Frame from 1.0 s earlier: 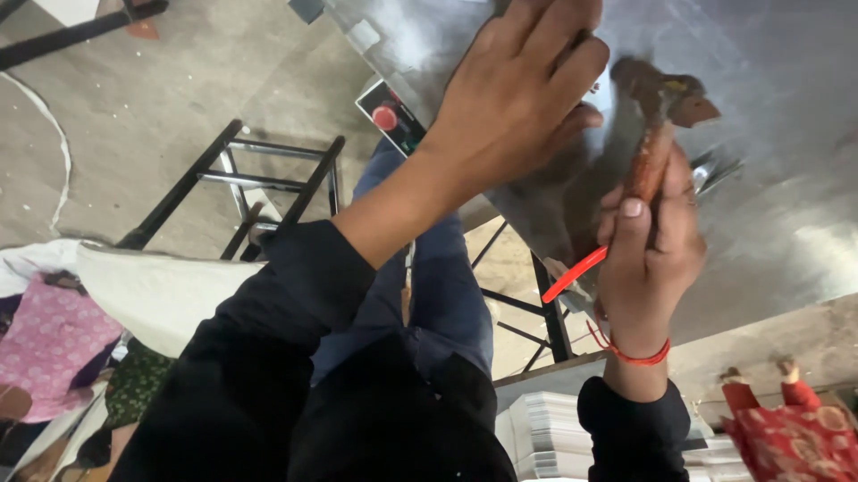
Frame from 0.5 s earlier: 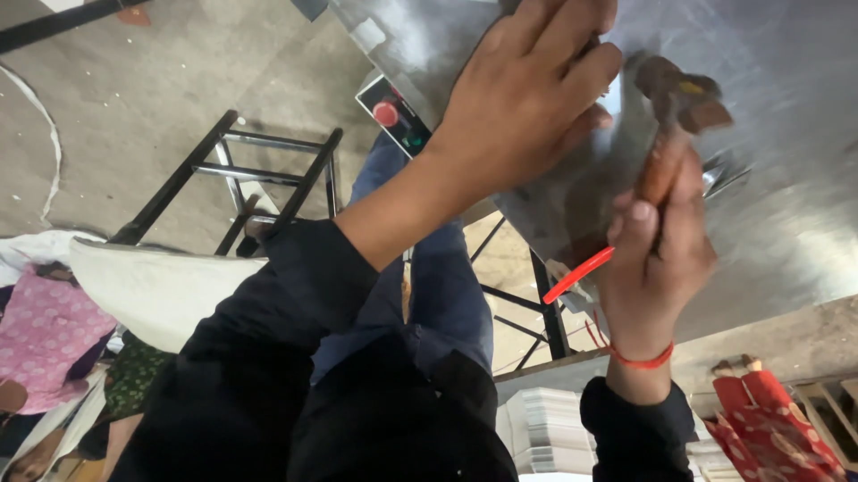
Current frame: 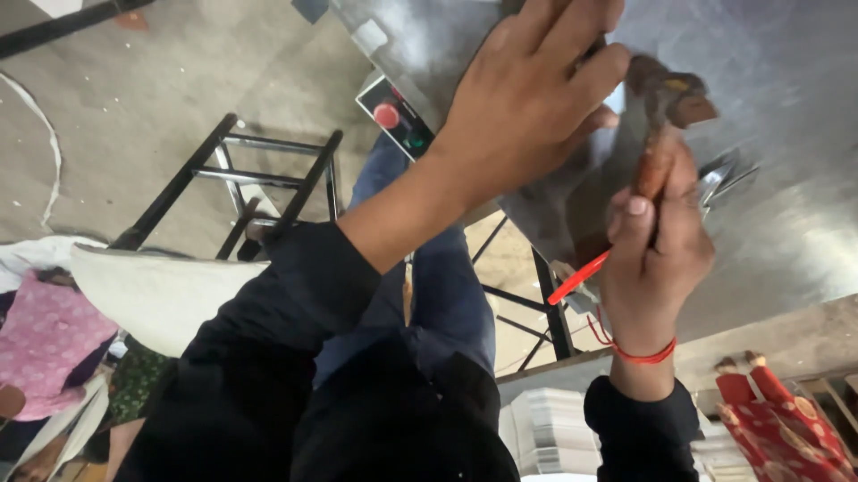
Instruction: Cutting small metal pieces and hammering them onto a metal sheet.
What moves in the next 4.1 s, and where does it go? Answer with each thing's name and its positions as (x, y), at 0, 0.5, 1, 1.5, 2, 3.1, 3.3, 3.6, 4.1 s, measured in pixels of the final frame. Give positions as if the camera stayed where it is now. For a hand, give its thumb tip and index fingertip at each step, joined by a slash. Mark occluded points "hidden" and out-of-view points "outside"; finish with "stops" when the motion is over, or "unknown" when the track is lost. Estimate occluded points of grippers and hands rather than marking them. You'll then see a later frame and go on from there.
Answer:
hammer with wooden handle: (656, 161) (654, 156) (658, 154) (655, 153) (658, 167) (669, 149) (669, 133) (699, 248) (635, 275)
left hand: (602, 126)/(619, 59) (604, 122)/(621, 57) (619, 115)/(621, 53) (618, 115)/(622, 50) (615, 114)/(621, 53) (550, 62)/(613, 11) (559, 67)/(624, 17) (575, 83)/(646, 40) (588, 110)/(640, 80)
right hand: (643, 191)/(666, 144) (644, 186)/(666, 139) (645, 183)/(671, 139) (647, 184)/(671, 141) (645, 196)/(667, 156) (656, 187)/(683, 124) (659, 171)/(682, 116) (676, 269)/(706, 225) (628, 287)/(651, 247)

